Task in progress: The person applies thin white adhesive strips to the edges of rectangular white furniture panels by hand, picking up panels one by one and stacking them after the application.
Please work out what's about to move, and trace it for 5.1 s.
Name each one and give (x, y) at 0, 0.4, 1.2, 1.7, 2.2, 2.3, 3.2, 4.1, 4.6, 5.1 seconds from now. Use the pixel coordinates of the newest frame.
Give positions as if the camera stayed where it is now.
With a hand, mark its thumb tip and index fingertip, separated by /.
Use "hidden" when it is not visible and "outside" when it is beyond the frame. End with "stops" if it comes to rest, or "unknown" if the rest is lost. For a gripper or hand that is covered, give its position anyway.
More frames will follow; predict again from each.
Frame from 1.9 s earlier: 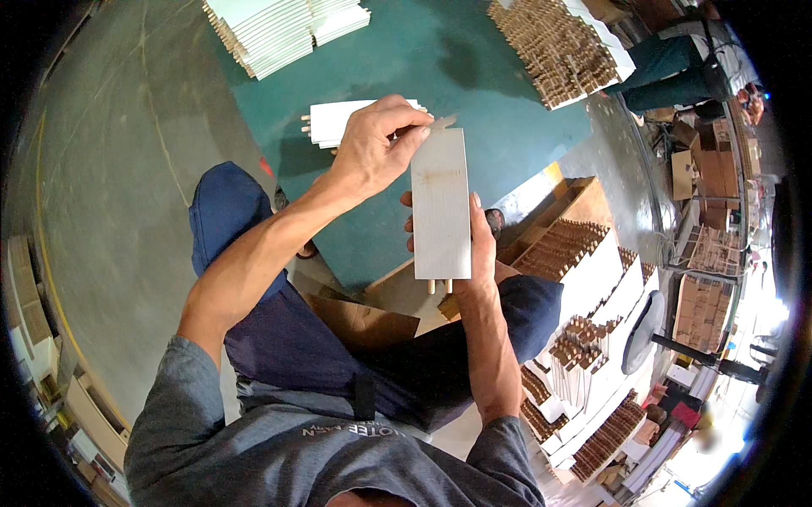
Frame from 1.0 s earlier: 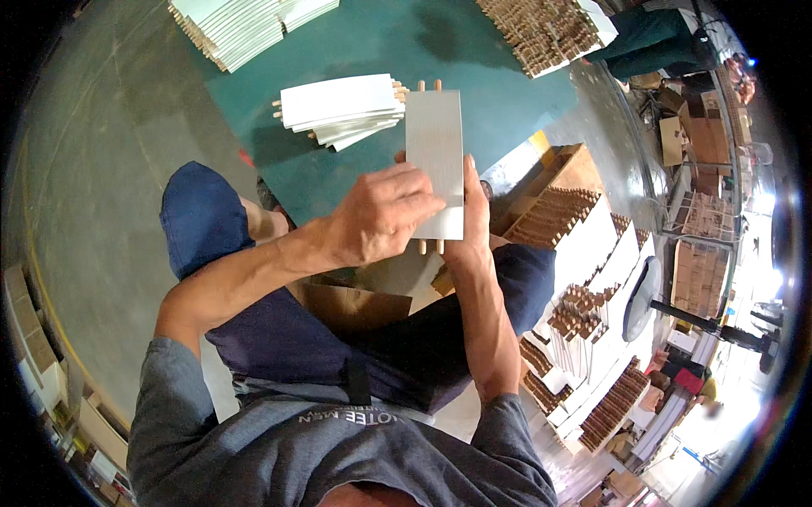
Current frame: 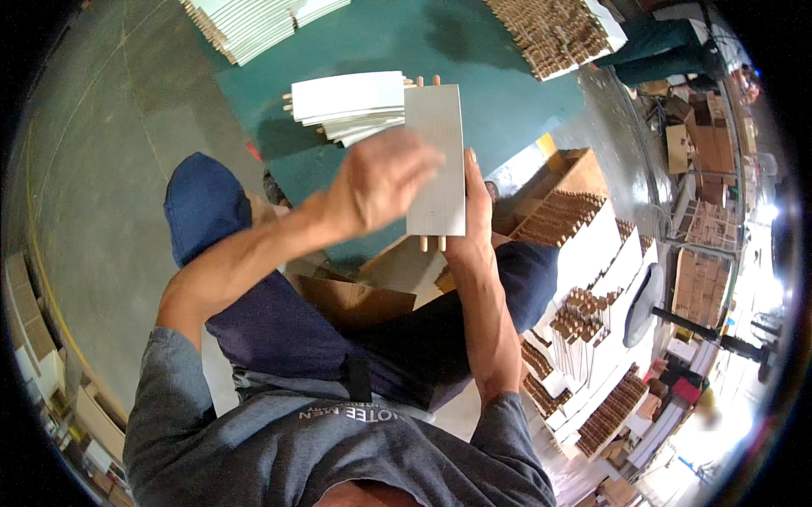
small flat metal scraper blade: (444, 161) (448, 153) (422, 128) (404, 112) (405, 115) (420, 134) (431, 166) (430, 182) (430, 216) (440, 247)
pair of white doweled panels: (435, 160) (429, 160) (466, 165) (426, 191) (416, 195) (416, 197) (425, 193) (434, 180) (440, 175) (444, 168)
left hand: (428, 171)/(433, 163) (432, 168)/(434, 159) (437, 240)/(436, 231) (388, 125)/(390, 107) (392, 124)/(401, 109) (406, 145)/(413, 135) (420, 169)/(418, 162) (414, 191)/(413, 181) (414, 219)/(416, 214) (422, 241)/(424, 233)
right hand: (470, 155)/(421, 150) (463, 152)/(417, 148) (496, 149)/(443, 135) (461, 157)/(414, 140) (457, 155)/(404, 149) (450, 163)/(402, 164) (463, 157)/(417, 156) (474, 147)/(426, 132) (475, 144)/(429, 127) (481, 135)/(433, 117)

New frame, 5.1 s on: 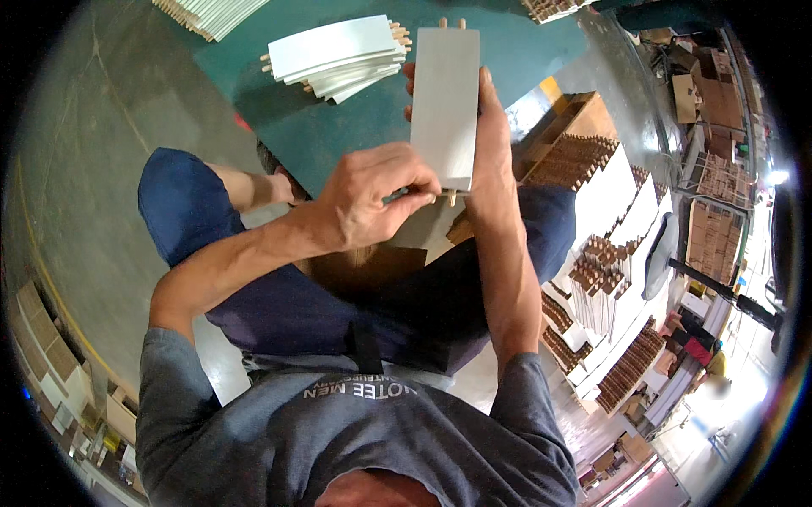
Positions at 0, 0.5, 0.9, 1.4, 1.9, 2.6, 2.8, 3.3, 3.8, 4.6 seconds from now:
small flat metal scraper blade: (449, 194) (429, 120) (430, 116) (424, 94) (443, 160) (421, 130) (411, 60) (399, 78) (205, 17) (213, 12)
pair of white doweled panels: (445, 109) (432, 120) (422, 126) (417, 133) (420, 128) (442, 118) (424, 125) (453, 135) (367, 82) (330, 45)
left hand: (428, 190)/(429, 180) (406, 128)/(414, 109) (411, 127)/(416, 107) (409, 111)/(412, 96) (427, 161)/(432, 149) (408, 140)/(409, 127) (395, 69)/(397, 64) (389, 95)/(389, 84) (194, 9)/(187, 0) (210, 4)/outside
right hand: (484, 71)/(428, 55) (475, 80)/(420, 73) (461, 83)/(408, 86) (455, 93)/(406, 95) (465, 83)/(408, 81) (484, 82)/(430, 69) (462, 85)/(413, 79) (487, 90)/(456, 97) (424, 56)/(406, 55) (390, 38)/(382, 55)

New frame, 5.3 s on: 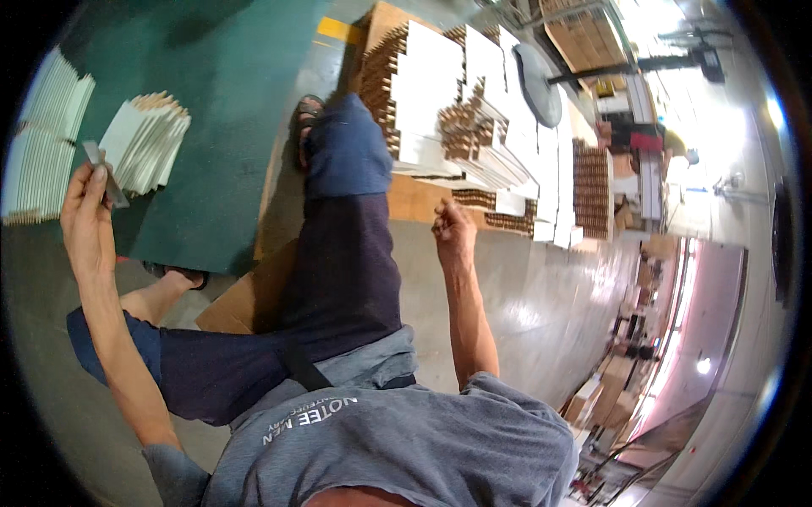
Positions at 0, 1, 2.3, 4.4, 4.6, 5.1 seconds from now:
small flat metal scraper blade: (105, 175) (204, 203) (206, 166) (140, 110) (136, 105) (150, 112)
pair of white doweled panels: hidden hidden (561, 175) (213, 165) (205, 169) (204, 173)
left hand: (98, 175)/(101, 159) (205, 209)/(205, 206) (209, 166)/(209, 157) (139, 122)/(142, 117) (131, 125)/(131, 113) (145, 127)/(144, 120)
right hand: (450, 203)/(444, 200) (504, 210)/(497, 212) (560, 184)/(549, 157) (230, 133)/(193, 158) (220, 138)/(186, 162) (219, 142)/(190, 176)

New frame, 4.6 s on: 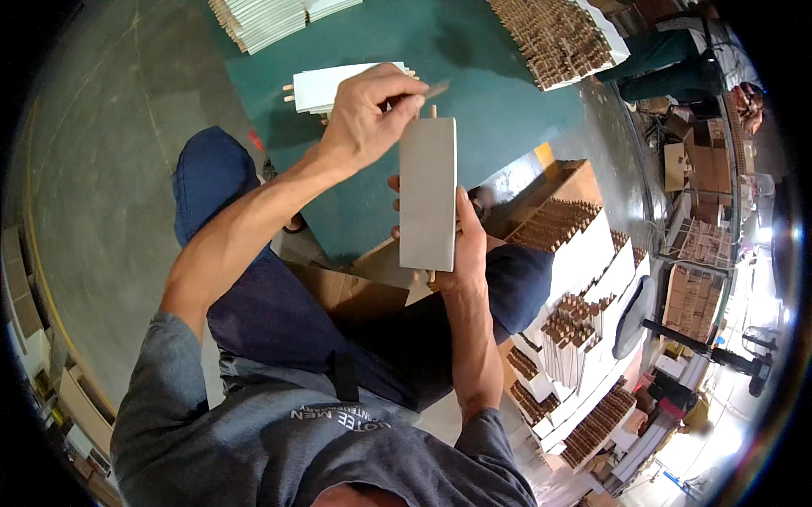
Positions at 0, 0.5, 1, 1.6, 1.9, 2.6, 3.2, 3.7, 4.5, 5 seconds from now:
small flat metal scraper blade: (433, 91) (439, 112) (457, 167) (426, 139) (431, 144) (449, 203) (454, 262) (442, 196) (260, 45) (298, 77)
pair of white doweled panels: (428, 194) (422, 194) (448, 187) (484, 206) (436, 195) (435, 187) (444, 191) (451, 185) (354, 80) (348, 85)
left hand: (415, 100)/(423, 92) (425, 117)/(430, 111) (437, 174)/(450, 170) (414, 150)/(414, 141) (414, 153)/(417, 146) (432, 209)/(443, 206) (437, 261)/(452, 261) (422, 200)/(427, 192) (259, 57)/(263, 52) (293, 85)/(293, 84)
right hand: (461, 188)/(418, 171) (455, 188)/(409, 182) (480, 187)/(440, 181) (507, 190)/(464, 170) (460, 186)/(441, 163) (466, 176)/(434, 161) (476, 177)/(443, 157) (480, 174)/(455, 161) (404, 84)/(395, 88) (446, 84)/(450, 87)

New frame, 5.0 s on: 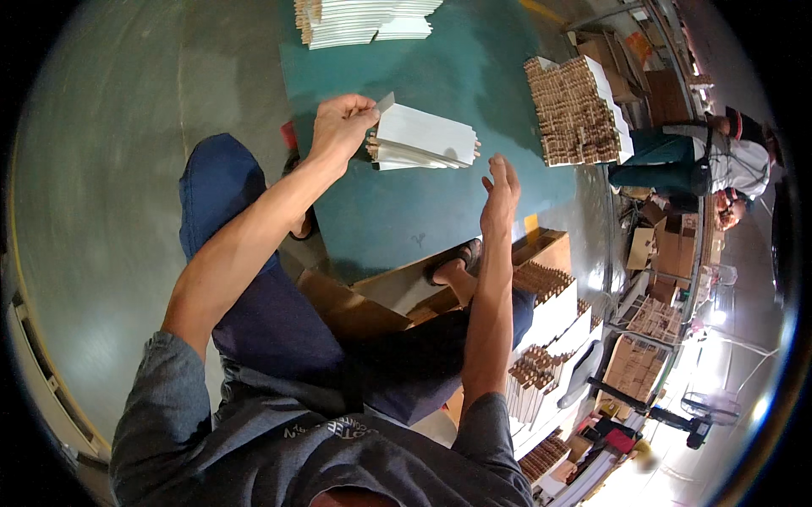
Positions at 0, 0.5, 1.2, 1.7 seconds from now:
small flat metal scraper blade: (383, 104) (410, 104) (427, 218) (430, 222)
pair of white doweled panels: (426, 132) (440, 133) (447, 132) (447, 132)
left hand: (377, 110)/(375, 108) (406, 111)/(402, 108) (420, 218)/(417, 213) (423, 225)/(424, 217)
right hand: (500, 158)/(494, 156) (484, 137)/(474, 135) (532, 202)/(528, 194) (537, 278)/(535, 262)

